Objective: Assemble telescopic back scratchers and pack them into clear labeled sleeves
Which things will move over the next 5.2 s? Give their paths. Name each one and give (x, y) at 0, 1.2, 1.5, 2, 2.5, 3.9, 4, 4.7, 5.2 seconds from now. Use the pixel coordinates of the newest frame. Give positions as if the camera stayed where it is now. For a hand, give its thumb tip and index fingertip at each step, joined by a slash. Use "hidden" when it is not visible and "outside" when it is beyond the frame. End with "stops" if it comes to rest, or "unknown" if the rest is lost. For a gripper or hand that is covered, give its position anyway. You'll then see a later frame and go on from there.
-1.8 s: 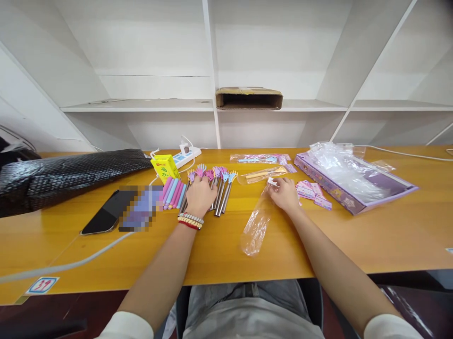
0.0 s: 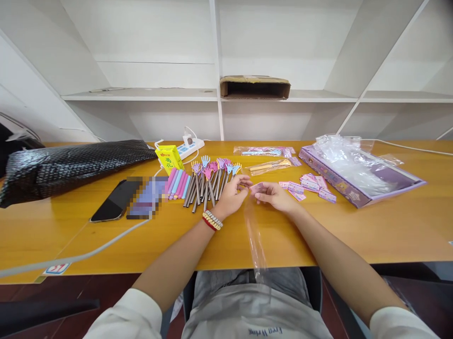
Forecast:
empty clear plastic sleeve: (256, 238) (264, 245) (267, 248) (255, 257) (244, 251) (244, 260) (243, 261) (245, 262) (247, 254)
pink label card: (252, 188) (254, 187) (252, 190) (248, 199) (254, 192) (254, 195) (254, 194) (254, 194) (287, 165)
left hand: (249, 189)/(252, 181) (252, 191)/(252, 184) (253, 195)/(252, 188) (250, 188)/(247, 195) (251, 193)/(248, 181) (252, 193)/(257, 187) (252, 193)/(257, 186) (254, 197)/(257, 186) (250, 197)/(254, 180)
right hand: (256, 195)/(251, 192) (260, 197)/(256, 183) (257, 197)/(254, 186) (253, 195)/(254, 196) (260, 184)/(263, 194) (258, 191)/(259, 194) (258, 191)/(258, 194) (257, 193)/(257, 195) (289, 165)/(287, 168)

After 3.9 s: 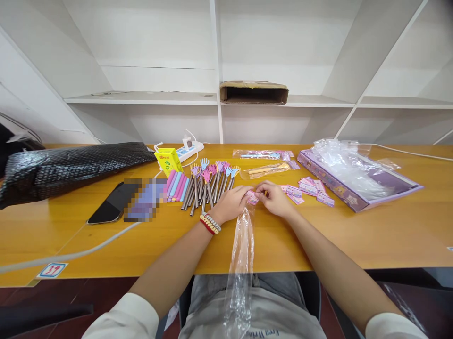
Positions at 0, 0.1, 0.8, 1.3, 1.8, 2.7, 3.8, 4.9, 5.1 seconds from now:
empty clear plastic sleeve: (241, 264) (241, 264) (242, 265) (244, 257) (244, 257) (249, 256) (240, 186) (328, 160) (342, 156)
pink label card: (252, 198) (252, 197) (252, 196) (284, 168) hidden hidden hidden hidden hidden
left hand: (250, 196)/(255, 190) (250, 196)/(255, 188) (252, 199)/(255, 188) (248, 200)/(253, 183) (249, 199)/(253, 188) (250, 202)/(254, 187) (215, 170)/(214, 169) (248, 194)/(251, 187) (248, 195)/(252, 190)
right hand: (257, 194)/(257, 196) (257, 194)/(257, 197) (255, 196)/(255, 197) (287, 168)/(286, 171) unknown

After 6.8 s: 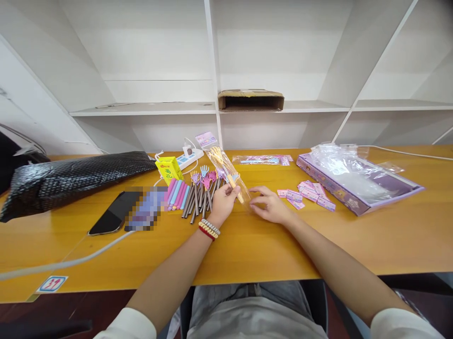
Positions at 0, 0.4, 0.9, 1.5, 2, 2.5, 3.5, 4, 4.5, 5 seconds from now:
yellow telescopic back scratcher: (228, 175) (226, 173) (235, 179) (238, 185) (243, 188) (247, 187) (279, 181) (304, 187) (281, 210) (278, 210)
clear sleeve with purple label: (225, 169) (219, 165) (224, 158) (213, 155) (216, 172) (217, 177) (223, 178) (248, 199) (259, 224) (254, 216)
left hand: (240, 188)/(240, 190) (239, 187)/(240, 188) (244, 190)/(244, 185) (241, 187)/(242, 186) (239, 184)/(240, 187) (233, 181)/(232, 178) (224, 179)/(227, 177) (244, 188)/(244, 196) (259, 214)/(250, 214) (258, 215)/(247, 185)
right hand: (254, 207)/(250, 206) (251, 204)/(244, 201) (247, 205)/(245, 203) (250, 212)/(254, 211) (256, 203)/(257, 206) (258, 196)/(256, 195) (291, 175)/(290, 171) (288, 173)/(284, 169) (264, 190)/(259, 181) (261, 193)/(260, 181)

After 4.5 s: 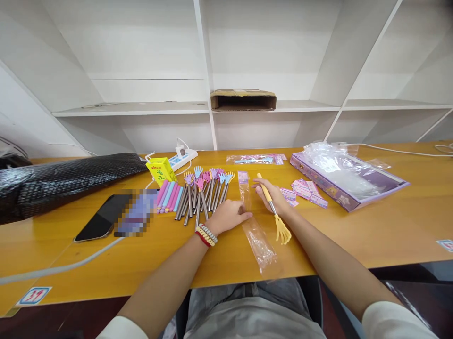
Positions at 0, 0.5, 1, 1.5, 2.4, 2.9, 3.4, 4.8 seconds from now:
yellow telescopic back scratcher: (273, 209) (272, 210) (257, 203) (257, 198) (256, 191) (255, 189) (268, 191) (238, 198)
left hand: (253, 214)/(245, 215) (252, 214)/(241, 185) (251, 215)/(253, 212) (254, 212)/(256, 203) (240, 201)/(245, 198) (254, 211)/(254, 198) (252, 204)/(249, 190) (244, 200)/(245, 198)
right hand: (258, 190)/(253, 181) (255, 193)/(253, 181) (258, 189)/(259, 182) (263, 188)/(267, 182) (260, 189)/(262, 185) (251, 202)/(250, 188) (273, 182)/(254, 194) (251, 198)/(251, 193)

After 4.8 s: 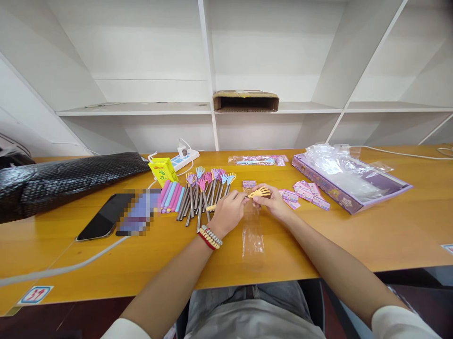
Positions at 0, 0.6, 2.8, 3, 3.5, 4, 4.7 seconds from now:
yellow telescopic back scratcher: (241, 199) (243, 200) (323, 174) (323, 177) (312, 180) (308, 185) (261, 192)
left hand: (246, 201)/(247, 198) (250, 201)/(249, 200) (228, 190)/(227, 188) (219, 186)/(221, 184) (206, 182)/(208, 176) (208, 183)/(207, 182) (234, 193)/(227, 197)
right hand: (254, 199)/(254, 194) (254, 192)/(256, 202) unknown

